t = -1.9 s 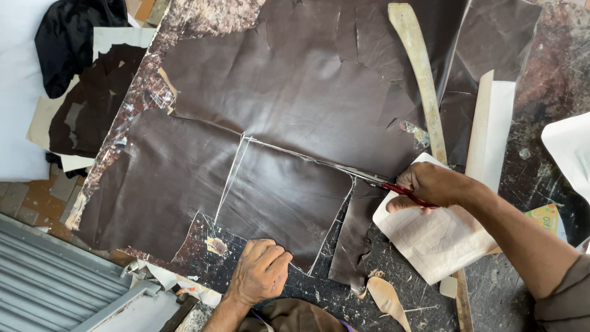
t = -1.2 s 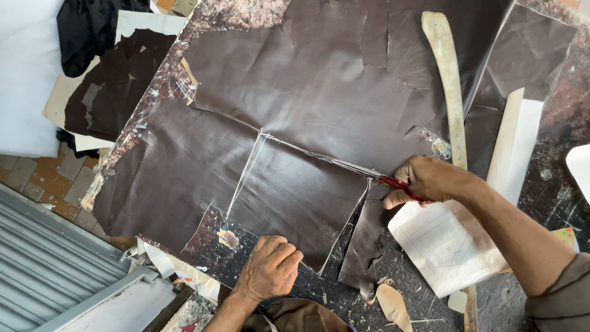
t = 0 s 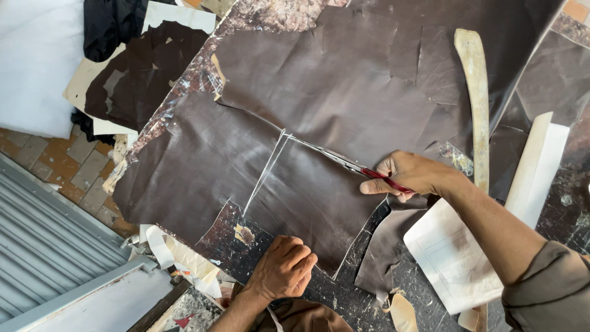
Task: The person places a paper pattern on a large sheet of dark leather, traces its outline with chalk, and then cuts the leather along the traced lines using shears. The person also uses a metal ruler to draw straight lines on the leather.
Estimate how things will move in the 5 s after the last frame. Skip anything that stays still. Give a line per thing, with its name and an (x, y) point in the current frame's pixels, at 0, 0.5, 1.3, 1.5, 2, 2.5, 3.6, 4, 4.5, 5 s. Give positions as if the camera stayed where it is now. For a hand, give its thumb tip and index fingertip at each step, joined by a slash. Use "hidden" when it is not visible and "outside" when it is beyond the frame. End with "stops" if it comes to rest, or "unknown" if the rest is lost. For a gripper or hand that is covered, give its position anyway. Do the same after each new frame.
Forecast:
red-handled shears: (361, 171) (346, 164) (357, 188) (374, 259) (327, 315) (327, 299) (339, 326) (330, 314) (328, 301) (341, 308)
square dark leather piece: (312, 203) (310, 201) (301, 226) (266, 248) (265, 239) (266, 243) stops
left hand: (312, 264)/(312, 258) (312, 264)/(313, 258) (275, 280)/(271, 276) (240, 243)/(233, 239) (311, 271)/(306, 267) (308, 286)/(302, 282) (299, 289)/(296, 289) (311, 286)/(304, 284) stops
right hand: (363, 193)/(399, 190) (346, 190)/(382, 185) (350, 215)/(388, 215) (365, 278)/(383, 296) (314, 328)/outside (317, 303)/(307, 319) outside (316, 323)/outside (312, 309)/(309, 331) (325, 324)/outside

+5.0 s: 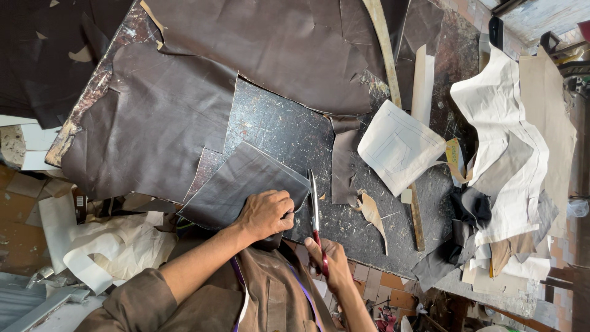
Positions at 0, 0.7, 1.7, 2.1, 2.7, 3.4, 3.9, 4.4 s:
red-handled shears: (316, 226) (337, 228) (316, 220) (321, 220) (336, 228) (361, 227) (351, 249) (350, 242)
square dark leather piece: (244, 189) (249, 187) (257, 174) (256, 175) (259, 176) (321, 171) (301, 182) (300, 182)
left hand: (291, 213)/(286, 212) (284, 227)/(280, 224) (305, 205)/(304, 200) (305, 203)/(303, 200) (306, 202)/(306, 198) (312, 215)/(317, 196) (330, 230)/(326, 212) (329, 223)/(328, 214)
right hand: (308, 240)/(314, 259) (329, 247)/(344, 259) (307, 228)/(305, 249) (314, 231)/(313, 250) (327, 246)/(344, 257) (359, 234)/(347, 251) (349, 258)/(339, 274) (337, 247)/(339, 268)

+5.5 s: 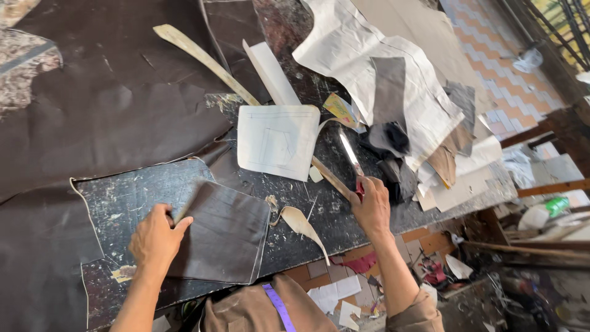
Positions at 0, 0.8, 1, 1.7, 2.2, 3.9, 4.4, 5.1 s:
square dark leather piece: (221, 232) (154, 243) (153, 234) (170, 221) (162, 219) (168, 233) stops
white paper pocket pattern: (277, 141) (347, 74) (305, 82) stops
metal ruler: (26, 57) (26, 57) (26, 57) (26, 57) (26, 57) (26, 57) (36, 63) outside
black fabric scrap: (387, 138) (387, 138) (387, 138) (399, 126) (386, 131) (364, 145) stops
left hand: (192, 220)/(168, 211) (185, 264)/(195, 270) (197, 241)/(192, 249) (191, 225)/(166, 212) (197, 230)/(174, 211) (47, 66)/(52, 66) (37, 68)/(19, 62) outside
right hand: (349, 191)/(359, 178) (361, 80)/(360, 82) (343, 110)/(363, 92) (404, 106)/(402, 102) (378, 125)/(383, 122) unknown

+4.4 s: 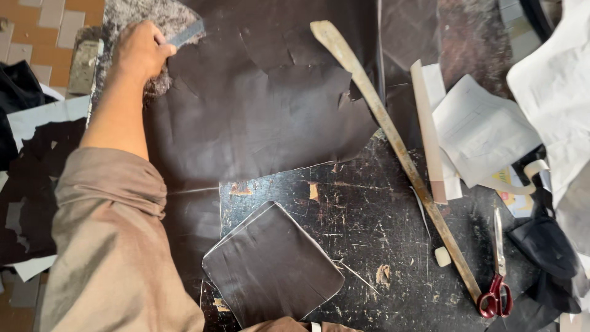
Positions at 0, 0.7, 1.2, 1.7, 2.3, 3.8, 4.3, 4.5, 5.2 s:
square dark leather piece: (272, 266) (272, 266) (260, 262) (258, 276) (288, 251) (284, 263) stops
metal ruler: (183, 37) (145, 100) (291, 259) (304, 237) (356, 211) (357, 218) (352, 223) stops
left hand: (183, 44)/(167, 33) (108, 158)/(121, 144) (294, 262)/(273, 243) (295, 249)/(269, 217) (276, 207)/(263, 202) (340, 308)/(339, 306) (300, 285)/(302, 281) (255, 296)/(253, 290) (232, 312)/(228, 307)

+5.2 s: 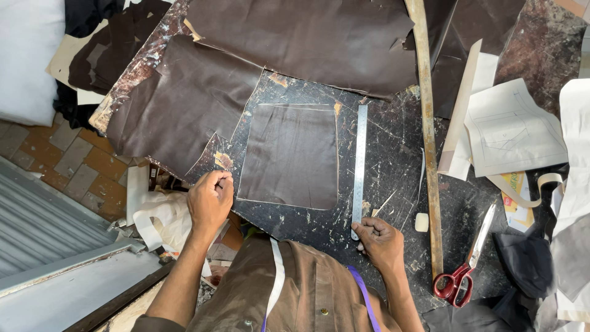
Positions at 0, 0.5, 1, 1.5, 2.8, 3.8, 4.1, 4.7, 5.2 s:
metal ruler: (360, 171) (356, 165) (355, 164) (359, 167) (360, 178) (336, 163) stops
white tailor's chalk: (421, 222) (421, 222) (421, 222) (421, 222) (421, 222) hidden hidden (392, 190) (345, 123)
left hand: (229, 179)/(227, 175) (226, 167)/(222, 163) (223, 163)/(219, 162) (251, 176)/(239, 173) (309, 197)/(311, 182) (335, 178)/(323, 125) stops
right hand: (355, 225)/(357, 223) (351, 219)/(354, 221) (351, 219)/(353, 218) (360, 216)/(361, 217) (366, 230)/(365, 228) (401, 229)/(402, 216) (426, 240)/(418, 220) (386, 194)/(394, 190) (343, 131)/(350, 119)

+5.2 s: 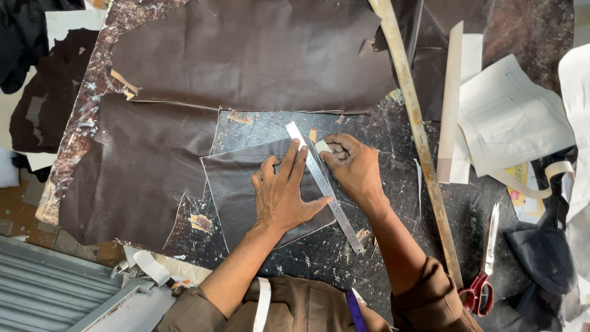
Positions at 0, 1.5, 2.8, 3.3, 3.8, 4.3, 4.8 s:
red-handled shears: (486, 267) (486, 267) (365, 258) (357, 244) (356, 243) (358, 241) (353, 232)
square dark leather piece: (263, 196) (268, 187) (273, 188) stops
metal ruler: (324, 187) (396, 174) stops
white tailor's chalk: (323, 148) (404, 237) stops
left hand: (327, 203)/(302, 149) (314, 233)/(316, 212) (326, 239)/(330, 226) (327, 241)/(329, 228) stops
right hand: (323, 154)/(327, 139) (426, 231)/(440, 228) (363, 273)/(379, 291) (353, 260)/(368, 277) (355, 260)/(371, 279) (355, 261)/(376, 280) (350, 248)/(371, 267)

